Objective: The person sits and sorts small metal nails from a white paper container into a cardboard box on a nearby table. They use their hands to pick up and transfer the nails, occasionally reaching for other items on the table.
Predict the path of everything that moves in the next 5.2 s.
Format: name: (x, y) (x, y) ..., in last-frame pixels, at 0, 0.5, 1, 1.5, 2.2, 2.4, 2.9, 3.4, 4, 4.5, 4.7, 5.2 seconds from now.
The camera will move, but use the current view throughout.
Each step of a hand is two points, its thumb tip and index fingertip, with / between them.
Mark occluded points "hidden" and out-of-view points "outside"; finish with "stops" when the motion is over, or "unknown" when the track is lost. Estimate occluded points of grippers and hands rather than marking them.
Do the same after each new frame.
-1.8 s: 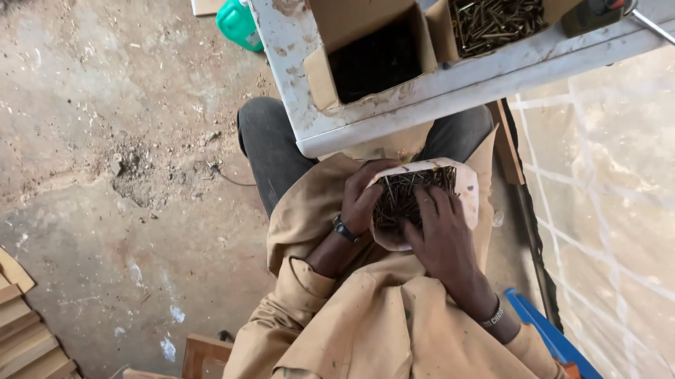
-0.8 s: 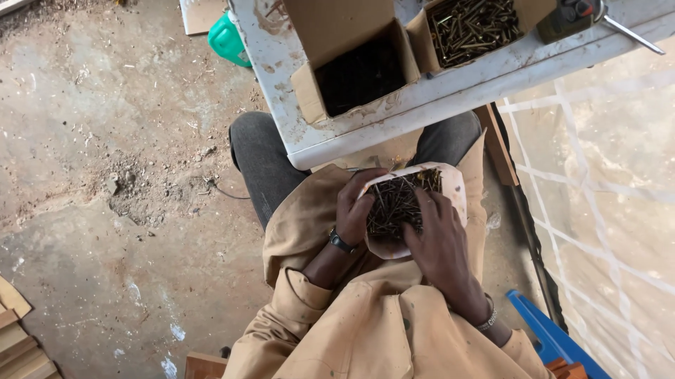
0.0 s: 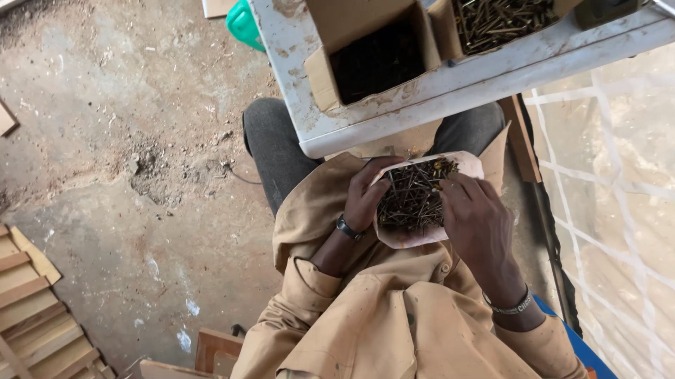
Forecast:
right hand: (445, 192)/(443, 185) (443, 209)/(439, 212) (444, 198)/(446, 201) (442, 201)/(451, 207) (436, 208)/(442, 204) (431, 208)/(442, 202) (431, 208)/(439, 204) (421, 208)/(435, 205) (426, 200)/(421, 199) (430, 194)/(421, 194) (427, 208)/(417, 200) (420, 188)/(403, 194)

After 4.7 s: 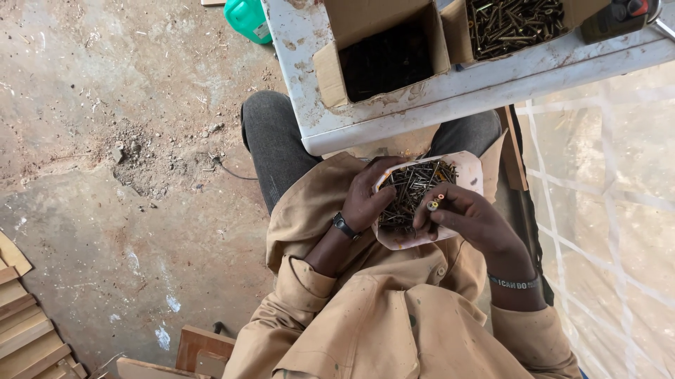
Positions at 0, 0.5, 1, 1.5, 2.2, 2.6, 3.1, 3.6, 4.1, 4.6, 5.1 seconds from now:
small bunch of brass screws: (436, 202) (437, 199) (439, 195) (448, 196) (439, 210) (435, 216) (434, 211) (433, 206) (432, 201) hidden hidden
right hand: (431, 213)/(421, 205) (425, 193)/(407, 197) (453, 186)/(429, 176) (462, 183)/(441, 173) (430, 205)/(433, 209) (421, 213)/(430, 210) (465, 214)/(458, 216) (427, 195)/(425, 193) (421, 199)/(427, 193) (458, 201)/(449, 198) (439, 184)/(431, 185)

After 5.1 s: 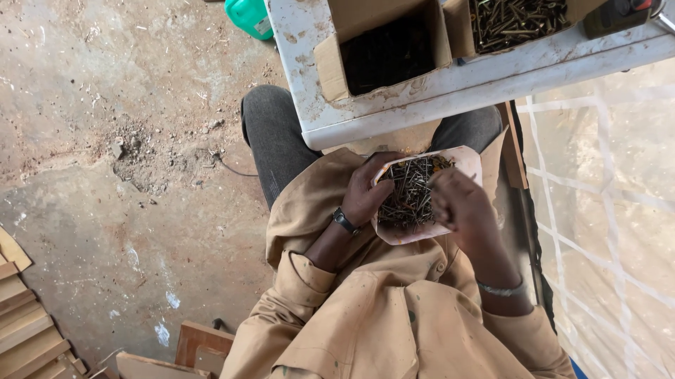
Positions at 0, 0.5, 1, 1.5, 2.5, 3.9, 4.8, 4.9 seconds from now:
right hand: (439, 182)/(432, 184) (418, 195)/(411, 186) (424, 192)/(422, 187) (420, 188)/(419, 184) (425, 199)/(423, 200) (461, 189)/(451, 185) (450, 202)/(447, 202) (451, 202)/(447, 202)

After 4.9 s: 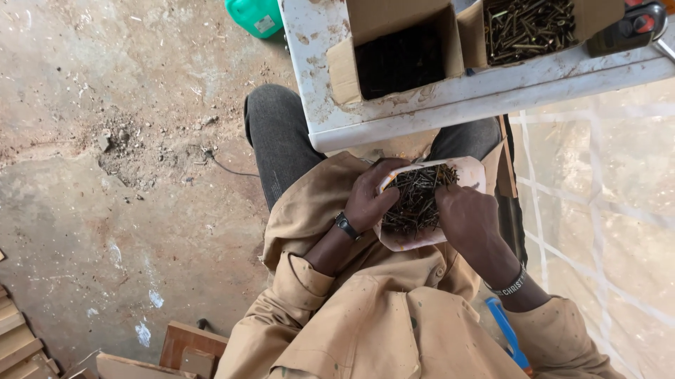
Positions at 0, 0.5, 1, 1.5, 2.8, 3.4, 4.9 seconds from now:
white container of nails: (430, 202) (431, 203) (430, 200) (431, 203) (435, 183) (438, 238) hidden
small bunch of brass screws: hidden hidden (464, 229) (610, 39) hidden hidden hidden
left hand: (398, 182)/(410, 155) (397, 180)/(409, 154) (398, 179)/(411, 153) (394, 193)/(411, 164) (380, 188)/(388, 157) unknown
right hand: (452, 205)/(447, 205) (448, 209)/(451, 210) (464, 231)/(450, 225) (569, 53)/(559, 31) (483, 202)/(493, 177) (451, 187)/(422, 158) (394, 252)/(383, 243)

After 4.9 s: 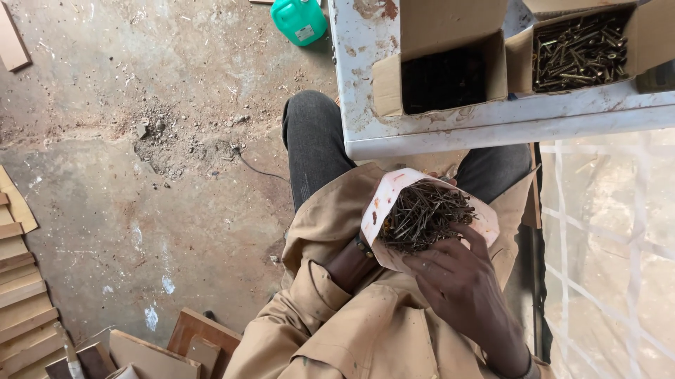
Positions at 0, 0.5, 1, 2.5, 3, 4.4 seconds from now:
brass screw: hidden hidden hidden (467, 224) (452, 224) hidden
right hand: (413, 267)/(404, 256) (435, 203)/(436, 190) (425, 207)/(430, 201) (455, 208)/(459, 208) (439, 226)/(447, 217) (444, 229)/(445, 228)

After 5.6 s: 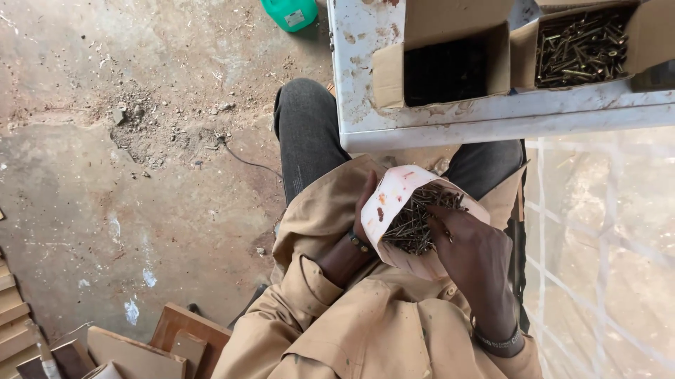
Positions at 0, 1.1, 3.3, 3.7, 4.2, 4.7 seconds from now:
brass screw: (447, 234) hidden (432, 240) hidden hidden hidden
right hand: (428, 218)/(436, 214) (435, 223)/(444, 220) (417, 227)/(417, 225) (425, 239)/(424, 234) (427, 195)/(426, 194) (427, 196)/(430, 195)

